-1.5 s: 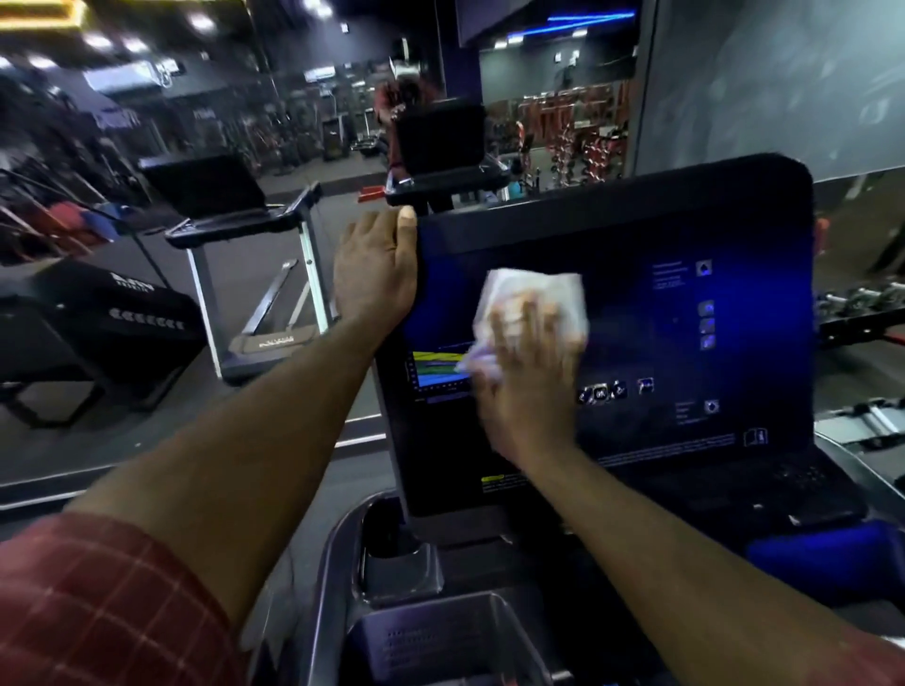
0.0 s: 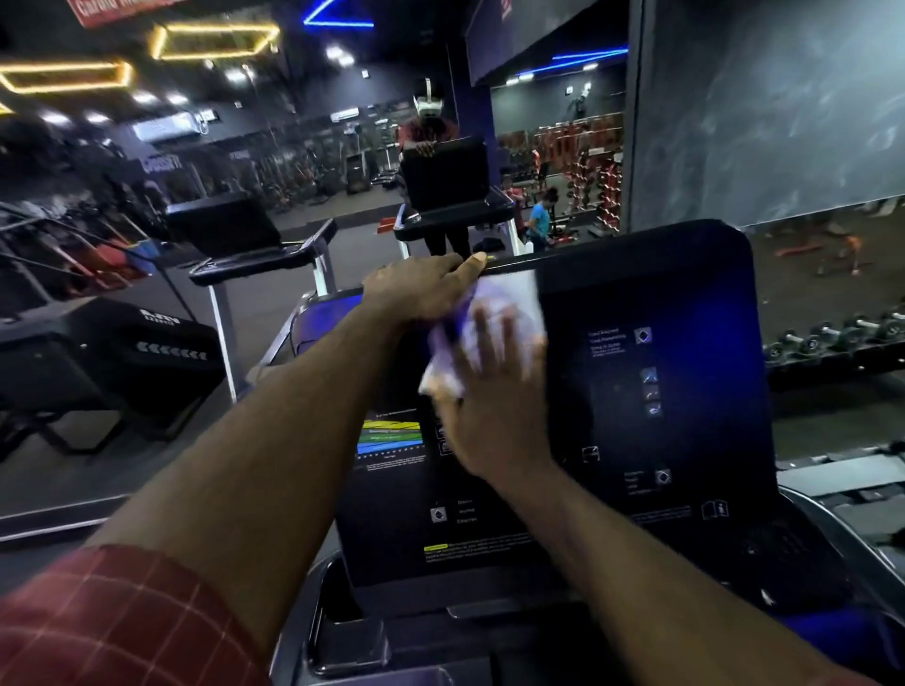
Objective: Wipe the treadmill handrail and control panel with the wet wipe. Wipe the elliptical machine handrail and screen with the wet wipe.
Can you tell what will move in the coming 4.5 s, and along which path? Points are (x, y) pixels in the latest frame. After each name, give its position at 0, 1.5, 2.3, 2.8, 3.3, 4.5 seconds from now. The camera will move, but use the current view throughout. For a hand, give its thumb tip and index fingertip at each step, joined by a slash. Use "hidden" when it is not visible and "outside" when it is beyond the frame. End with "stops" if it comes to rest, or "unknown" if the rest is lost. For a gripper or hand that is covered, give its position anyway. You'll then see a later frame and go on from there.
white wet wipe: (488, 322) (704, 498) hidden hidden hidden hidden
left hand: (484, 256)/(463, 274) (437, 561)/(365, 527) unknown
right hand: (440, 385)/(450, 324) (661, 535)/(691, 496) unknown

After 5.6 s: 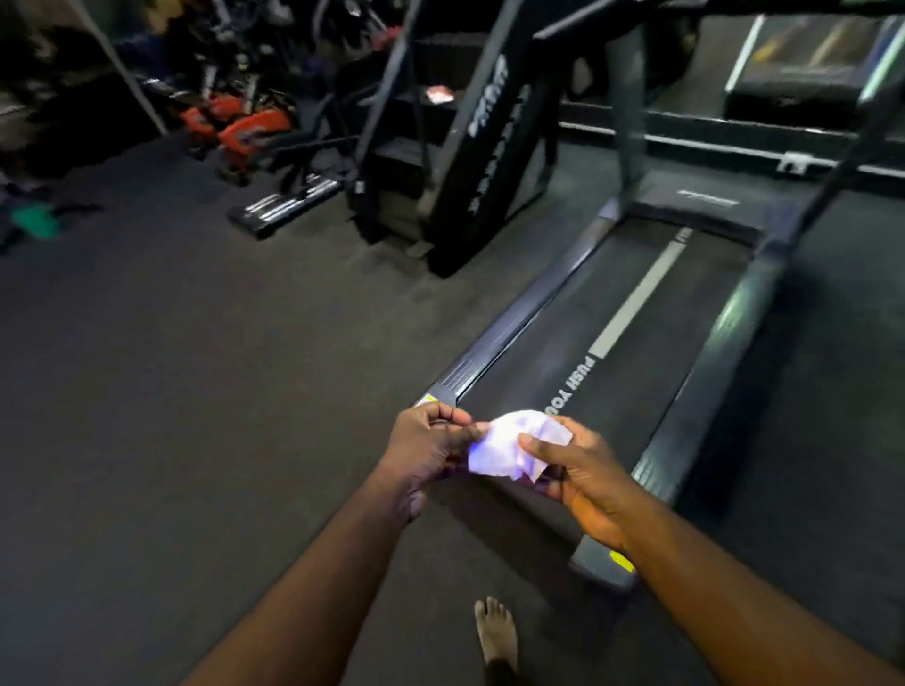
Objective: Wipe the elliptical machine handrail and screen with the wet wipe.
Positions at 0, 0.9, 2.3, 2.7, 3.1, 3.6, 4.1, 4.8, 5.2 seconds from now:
white wet wipe: (516, 444) (669, 105) outside outside outside outside outside outside outside
left hand: (489, 433)/(469, 427) (631, 95)/(625, 104) outside outside outside outside outside stops
right hand: (520, 445)/(521, 429) (678, 106)/(668, 93) outside outside outside outside outside outside outside

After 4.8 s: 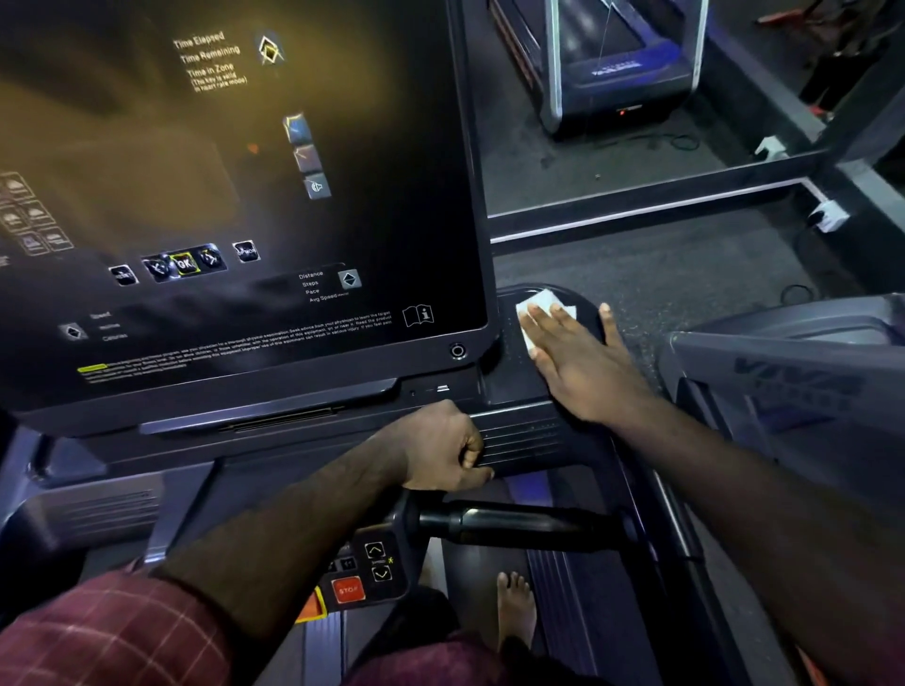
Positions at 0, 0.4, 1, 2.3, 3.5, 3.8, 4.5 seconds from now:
white wet wipe: (543, 314) (511, 322) (529, 290) (608, 363) (651, 467) (625, 419) (656, 512)
left hand: (488, 463)/(458, 465) (489, 463)/(458, 465) (490, 464)/(458, 467) (512, 486)/(467, 474) (510, 555)/(480, 500) (524, 561)/(505, 519) (515, 540)/(512, 501)
right hand: (538, 346)/(529, 309) (489, 364)/(472, 334) (509, 319)/(508, 282) (606, 392)/(605, 347) (644, 504)/(648, 444) (616, 453)/(618, 398) (647, 560)/(650, 494)

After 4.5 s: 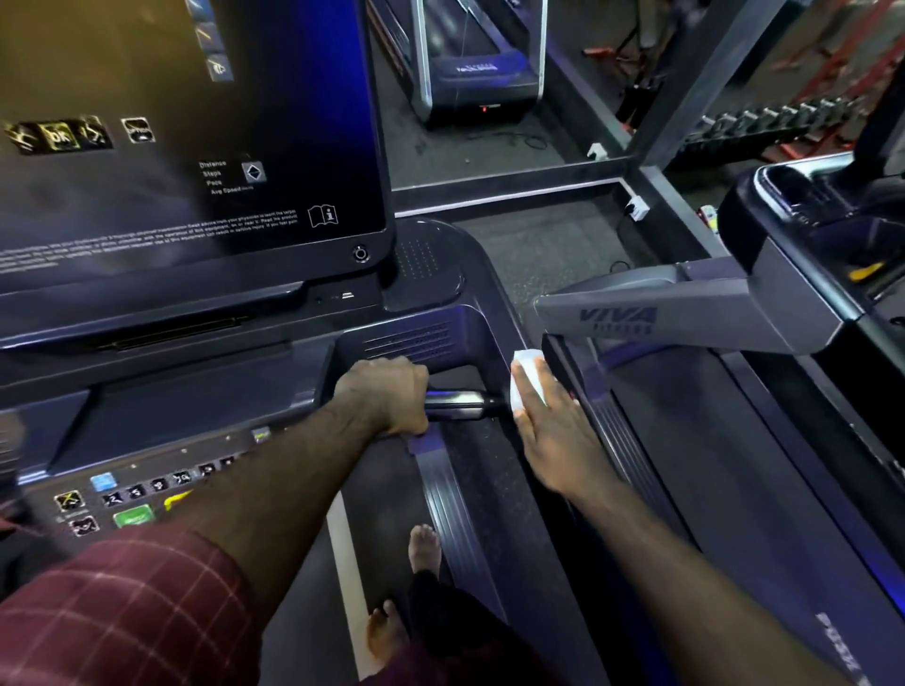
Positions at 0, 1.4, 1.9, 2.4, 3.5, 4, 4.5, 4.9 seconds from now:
white wet wipe: (526, 376) (465, 300) (444, 336) (372, 356) (343, 358) (358, 379) (402, 354) (425, 369)
left hand: (421, 417)/(416, 391) (424, 424)/(414, 403) (385, 395)/(351, 352) (357, 392)/(313, 343) (364, 410)/(316, 337) (362, 410)/(318, 338) (362, 409)/(320, 339) (362, 409)/(326, 337)
right hand: (522, 414)/(521, 364) (485, 342)/(460, 297) (483, 358)/(444, 338) (407, 371)/(367, 355) (370, 372)/(336, 350) (400, 372)/(360, 368) (431, 361)/(385, 345) (461, 380)/(422, 376)

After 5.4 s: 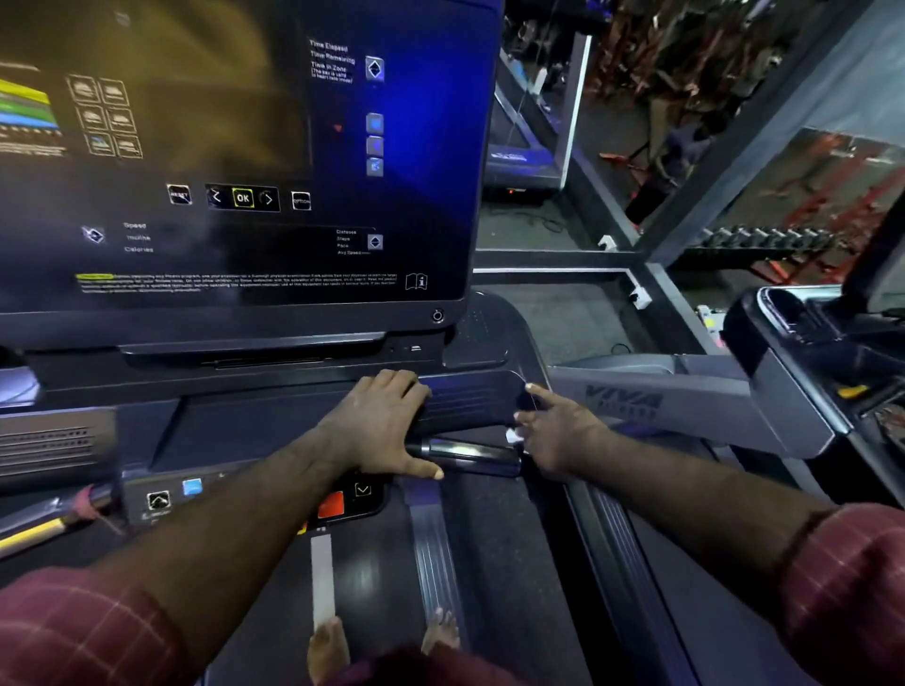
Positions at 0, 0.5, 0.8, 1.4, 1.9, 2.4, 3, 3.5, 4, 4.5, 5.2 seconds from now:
white wet wipe: (515, 437) (513, 410) (502, 391) (512, 424) (520, 454) (504, 453) (482, 441) (522, 462) (506, 471) (501, 487) (458, 482)
left hand: (440, 475)/(427, 390) (433, 472)/(420, 401) (437, 470)/(420, 401) (437, 473)/(424, 405) (437, 476)/(422, 409) (445, 485)/(429, 401) (428, 388)/(411, 377) (439, 412)/(413, 425) stops
right hand: (532, 450)/(516, 428) (525, 433)/(514, 411) (512, 413)/(508, 409) (526, 422)/(522, 419) (533, 457)/(531, 461) (495, 494)/(495, 446) (469, 460)/(470, 434) (512, 478)/(520, 451) (495, 486)/(505, 468) (493, 477)/(500, 469) (480, 476)/(456, 455)

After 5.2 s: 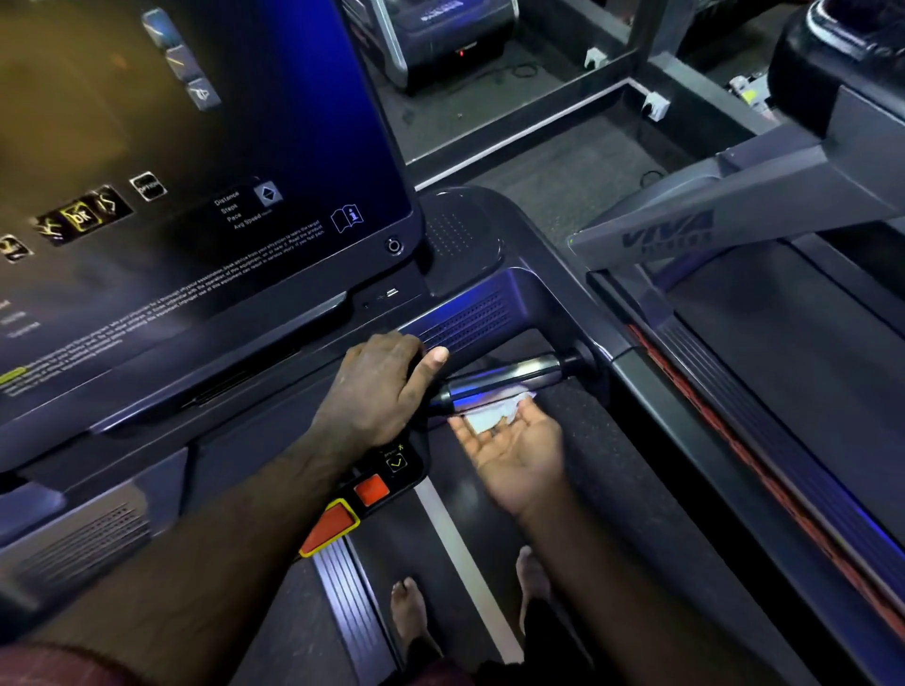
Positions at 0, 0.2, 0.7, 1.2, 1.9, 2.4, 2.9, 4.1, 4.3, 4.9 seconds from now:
white wet wipe: (498, 413) (551, 379) (543, 355) (548, 359) (523, 367) (518, 368) (464, 375) (391, 394) (485, 371) (705, 364)
left hand: (437, 349)/(417, 374) (438, 349)/(418, 373) (436, 347)/(419, 371) (455, 366)/(426, 365) (453, 373)/(418, 374) (454, 370)/(420, 368) (387, 410)/(352, 372) (353, 444)/(322, 392) (372, 434)/(341, 388) (552, 395)/(521, 361)
right hand: (519, 397)/(484, 386) (555, 382)/(541, 366) (533, 372)/(527, 348) (527, 383)/(551, 345) (510, 368)/(515, 367) (505, 382)/(503, 371) (475, 369)/(463, 364) (411, 397)/(385, 380) (498, 361)/(473, 346) (711, 393)/(703, 353)

